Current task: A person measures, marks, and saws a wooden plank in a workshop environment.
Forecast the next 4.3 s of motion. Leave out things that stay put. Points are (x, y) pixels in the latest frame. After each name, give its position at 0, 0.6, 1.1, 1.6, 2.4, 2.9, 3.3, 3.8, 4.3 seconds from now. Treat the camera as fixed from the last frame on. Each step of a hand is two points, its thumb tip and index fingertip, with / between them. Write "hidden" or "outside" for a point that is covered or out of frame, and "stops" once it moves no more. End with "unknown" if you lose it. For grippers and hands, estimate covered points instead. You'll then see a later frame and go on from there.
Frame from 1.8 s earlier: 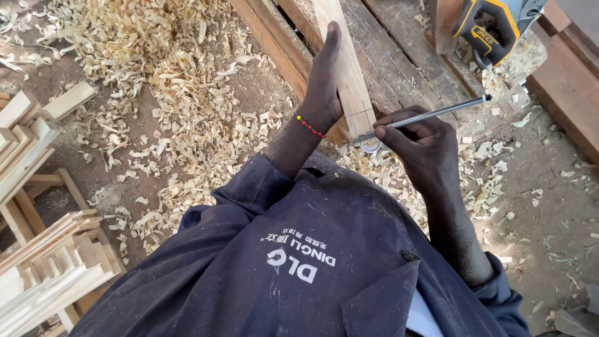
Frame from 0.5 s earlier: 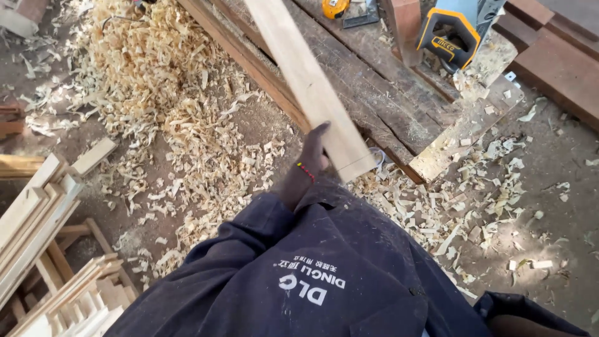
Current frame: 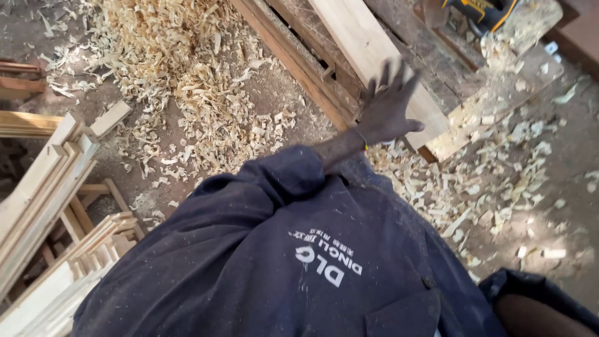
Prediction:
long pale wooden plank: (360, 42) outside outside outside outside outside outside outside outside
hand saw with orange and black handle: (482, 9) (482, 9) outside (543, 85) (414, 155) (431, 139) (402, 177) (467, 115) (399, 176)
left hand: (419, 126)/(414, 72) (433, 103)/(479, 58) (455, 107)/(489, 67) (496, 69)/(483, 75) (497, 73)/(476, 80) (495, 73)/(479, 67) (498, 75)/(478, 77) (437, 99)/(469, 64) (414, 85)/(457, 32)

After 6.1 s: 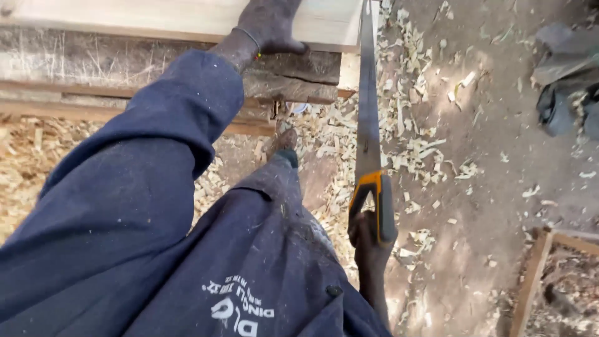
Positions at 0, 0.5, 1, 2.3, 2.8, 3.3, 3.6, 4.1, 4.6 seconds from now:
long pale wooden plank: hidden hidden hidden (129, 10) (127, 9) (124, 9) (123, 9) (130, 25) (122, 12)
hand saw with orange and black handle: (369, 150) (358, 162) (364, 112) (357, 143) (353, 141) (360, 98) (359, 47) (361, 86) (364, 113)
right hand: (355, 207)/(353, 226) (367, 214)/(366, 204) (352, 165)/(354, 186) (343, 195)/(343, 217) (345, 191)/(343, 209) (350, 159)/(349, 173) (351, 114)/(353, 129) (357, 141)/(359, 142) (358, 176)/(356, 176)

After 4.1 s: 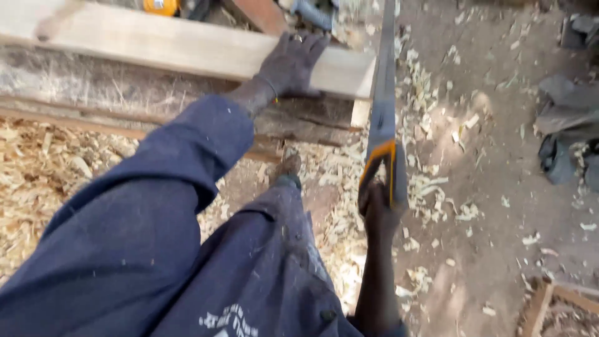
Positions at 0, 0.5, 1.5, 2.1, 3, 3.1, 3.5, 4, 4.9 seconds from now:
long pale wooden plank: (159, 40) (153, 28) (112, 24) (129, 24) stops
hand saw with orange and black handle: (383, 126) (386, 157) outside outside stops
reddish-brown angled wood block: (257, 14) (257, 14) (257, 14) (257, 14) outside outside (346, 85) (450, 175) (443, 173)
slotted metal plane blade: hidden hidden hidden outside outside outside outside (456, 61) (459, 109)
left hand: (322, 88)/(331, 26) (325, 92)/(331, 29) (323, 89)/(332, 30) outside outside outside outside (462, 48)/(488, 29) (472, 92)/(483, 80)
right hand: (374, 181)/(378, 184) (376, 221)/(373, 221) (374, 13)/(382, 0) outside (236, 1)/outside outside (357, 70)/(369, 54) (462, 203)/(468, 196) (465, 206)/(461, 195)

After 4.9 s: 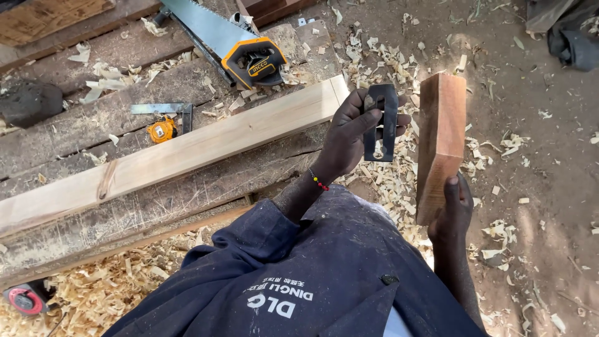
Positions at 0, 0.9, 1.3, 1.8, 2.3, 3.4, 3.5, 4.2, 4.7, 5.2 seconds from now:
reddish-brown angled wood block: (441, 145) (476, 117) (493, 98) (499, 106) (490, 105) (475, 116) (477, 116) (463, 122) (460, 124) (466, 124)
slotted metal plane blade: (380, 123) (396, 131) (424, 138) (415, 143) (422, 134) (416, 161) (417, 160) (416, 180) (416, 182) (417, 176)
left hand: (379, 109)/(385, 95) (392, 107)/(401, 98) (422, 127)/(420, 119) (411, 127)/(404, 124) (413, 124)/(408, 124) (413, 145)/(411, 145) (414, 147)/(413, 147) (417, 152)/(414, 154) (413, 155)/(413, 155) (433, 152)/(431, 156)
right hand: (453, 175)/(452, 165) (453, 179)/(441, 162) (443, 173)/(442, 135) (457, 171)/(442, 141) (454, 168)/(440, 141) (446, 173)/(433, 151) (449, 174)/(434, 152) (473, 169)/(437, 148) (472, 168)/(437, 147) (471, 166)/(435, 157)

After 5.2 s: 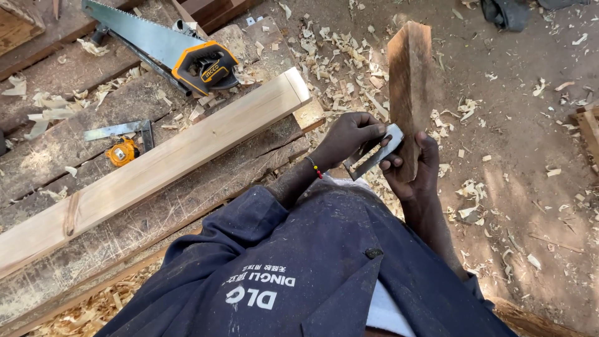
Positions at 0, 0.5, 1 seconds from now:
reddish-brown angled wood block: (410, 95) (415, 90) (427, 96)
left hand: (386, 127)/(385, 130) (365, 110)/(362, 117) (350, 85)/(353, 85)
right hand: (422, 133)/(390, 131) (425, 135)/(390, 124) (435, 134)/(398, 124)

